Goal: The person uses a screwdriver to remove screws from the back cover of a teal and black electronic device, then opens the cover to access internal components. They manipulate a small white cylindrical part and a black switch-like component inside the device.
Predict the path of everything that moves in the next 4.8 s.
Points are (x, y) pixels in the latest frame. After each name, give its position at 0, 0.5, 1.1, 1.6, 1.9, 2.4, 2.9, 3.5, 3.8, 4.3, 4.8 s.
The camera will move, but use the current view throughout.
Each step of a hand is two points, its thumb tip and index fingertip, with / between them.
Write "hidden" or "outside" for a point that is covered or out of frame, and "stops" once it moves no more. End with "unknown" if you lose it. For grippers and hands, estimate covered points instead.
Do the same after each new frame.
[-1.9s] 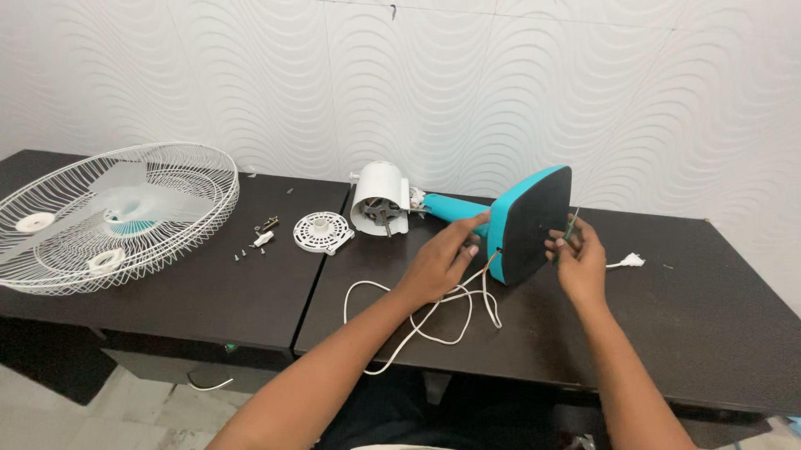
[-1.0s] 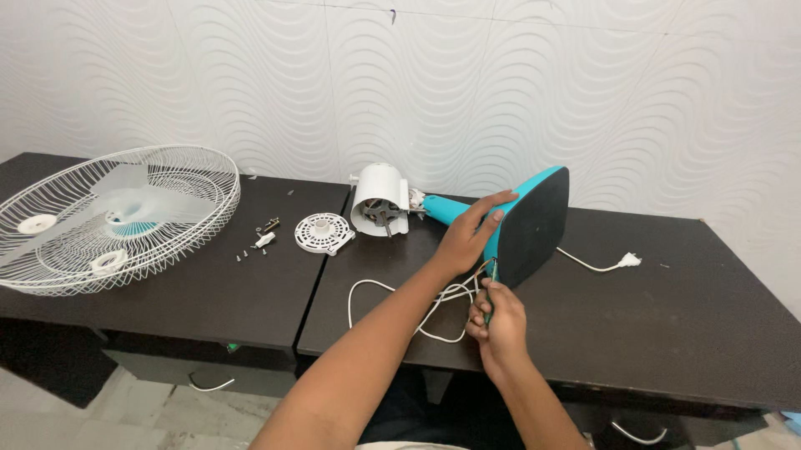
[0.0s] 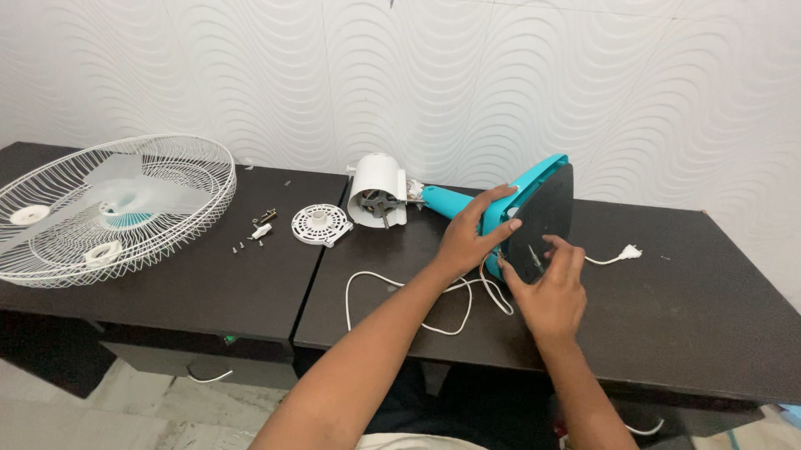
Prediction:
teal fan base with white motor: (513, 215) (524, 216) (526, 214) (500, 225) (494, 220) (492, 226) (490, 222) stops
black plastic base cover: (539, 225) (602, 216) (747, 289) (646, 267) (630, 259) stops
green-handled screwdriver: (538, 262) (614, 250) outside (707, 299) (695, 286) (593, 270) (536, 272) (538, 278) (540, 279) (536, 276) (539, 272)
white cylindrical capacitor: hidden (516, 221) (514, 219) (478, 226) (471, 221) stops
left hand: (519, 227)/(513, 189) (511, 227)/(509, 192) (506, 226)/(505, 190) (449, 209)/(460, 183) (441, 200)/(448, 171) (438, 218)/(428, 182) (434, 225)/(425, 200) (460, 228)/(451, 195) (498, 252)/(514, 233) (509, 255)/(509, 227) (478, 240)/(480, 216)
right hand: (503, 265)/(546, 244) (618, 250)/(642, 231) (772, 332)/(790, 331) (683, 306)/(725, 298) (664, 292)/(689, 283) (598, 272)/(589, 267) (532, 277)/(533, 260) (533, 277)/(533, 267) (533, 275)/(537, 268) (533, 276)/(535, 266) (532, 273)/(532, 262)

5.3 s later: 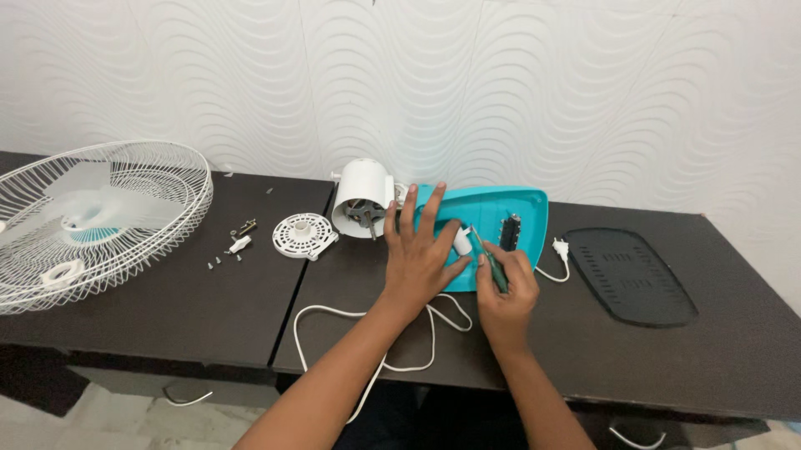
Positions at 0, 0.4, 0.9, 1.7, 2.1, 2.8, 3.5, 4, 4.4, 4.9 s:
green-handled screwdriver: (492, 260) (500, 258) (497, 255) (492, 260) (494, 256) (492, 245) (494, 239) (491, 242) stops
left hand: (468, 257)/(455, 225) (467, 251)/(455, 218) (463, 247)/(453, 220) stops
right hand: (481, 258)/(485, 243) (494, 255)/(495, 240) (489, 259)/(491, 241) (487, 259)/(490, 244) (489, 255)/(490, 238) (483, 244)/(486, 231) (487, 240)/(486, 228) (484, 241)/(483, 229) stops

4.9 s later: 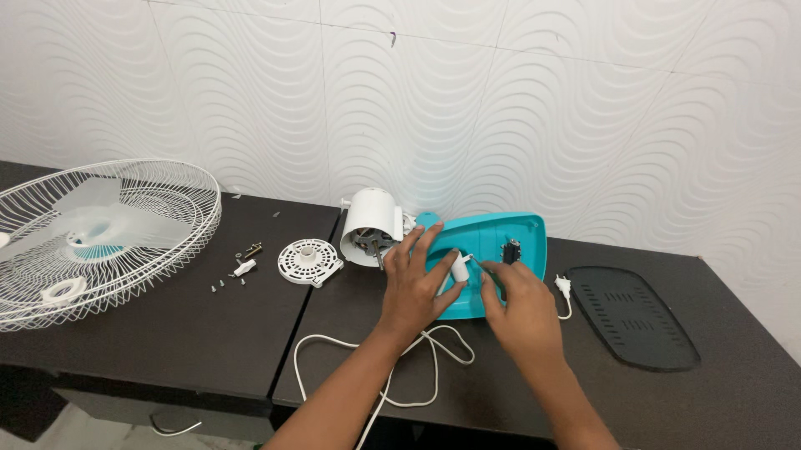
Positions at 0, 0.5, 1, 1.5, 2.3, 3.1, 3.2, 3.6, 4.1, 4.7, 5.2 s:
green-handled screwdriver: (493, 278) (479, 267) (479, 265) (477, 264) (481, 266) (493, 275) (492, 275) (490, 274) (488, 275) (480, 264) (480, 265)
right hand: (484, 278)/(485, 265) (478, 273)/(482, 268) (493, 286)/(482, 264) (486, 285)/(481, 265) (495, 293)/(490, 278) (494, 270)/(494, 272) (492, 270)/(492, 272) (490, 265)/(494, 267) (482, 270)/(484, 264) (487, 283)/(482, 261) (488, 276)/(487, 265)

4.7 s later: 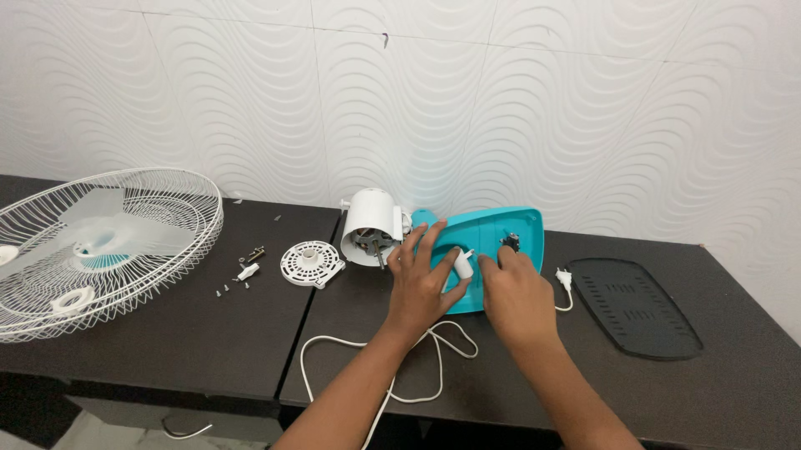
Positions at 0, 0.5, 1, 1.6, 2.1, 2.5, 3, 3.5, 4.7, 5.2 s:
right hand: (490, 277)/(483, 256) (490, 271)/(489, 260) (479, 268)/(492, 273) (496, 278)/(485, 254) (483, 266)/(494, 277) (488, 268)/(491, 267) (485, 269)/(498, 282) (483, 273)/(488, 273) (481, 269)/(490, 258) (482, 271)/(487, 262)

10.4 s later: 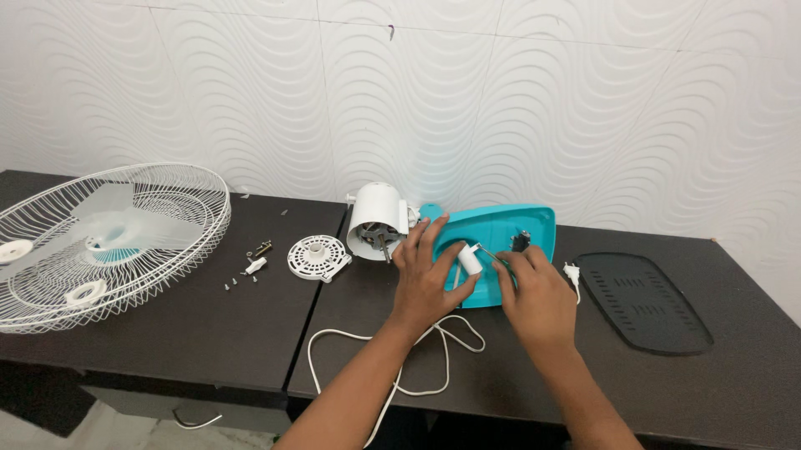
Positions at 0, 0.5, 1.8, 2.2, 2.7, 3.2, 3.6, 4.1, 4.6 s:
green-handled screwdriver: (501, 262) (524, 280) (535, 295) (525, 294) (587, 305) (671, 322) (659, 320) (660, 317) (580, 269)
white cylindrical capacitor: (469, 260) (475, 266) (493, 292) (492, 292) (491, 296) (490, 296) (489, 294) (494, 290) (461, 247)
small metal screw: hidden hidden (505, 283) (506, 282) (547, 288) (587, 304) (616, 316) (649, 330) hidden
left hand: (476, 277)/(462, 247) (480, 282)/(470, 254) (488, 306)/(493, 277) (488, 306)/(491, 278) (489, 312)/(491, 281) (485, 314)/(491, 281) (483, 312)/(490, 279) (489, 308)/(495, 276) (465, 261)/(454, 233)
right hand: (498, 265)/(503, 256) (511, 278)/(513, 272) (506, 289)/(504, 284) (509, 286)/(512, 277) (552, 295)/(557, 291) (656, 334)/(674, 330) (656, 340)/(662, 332) (658, 338)/(670, 328) (564, 268)/(571, 256)

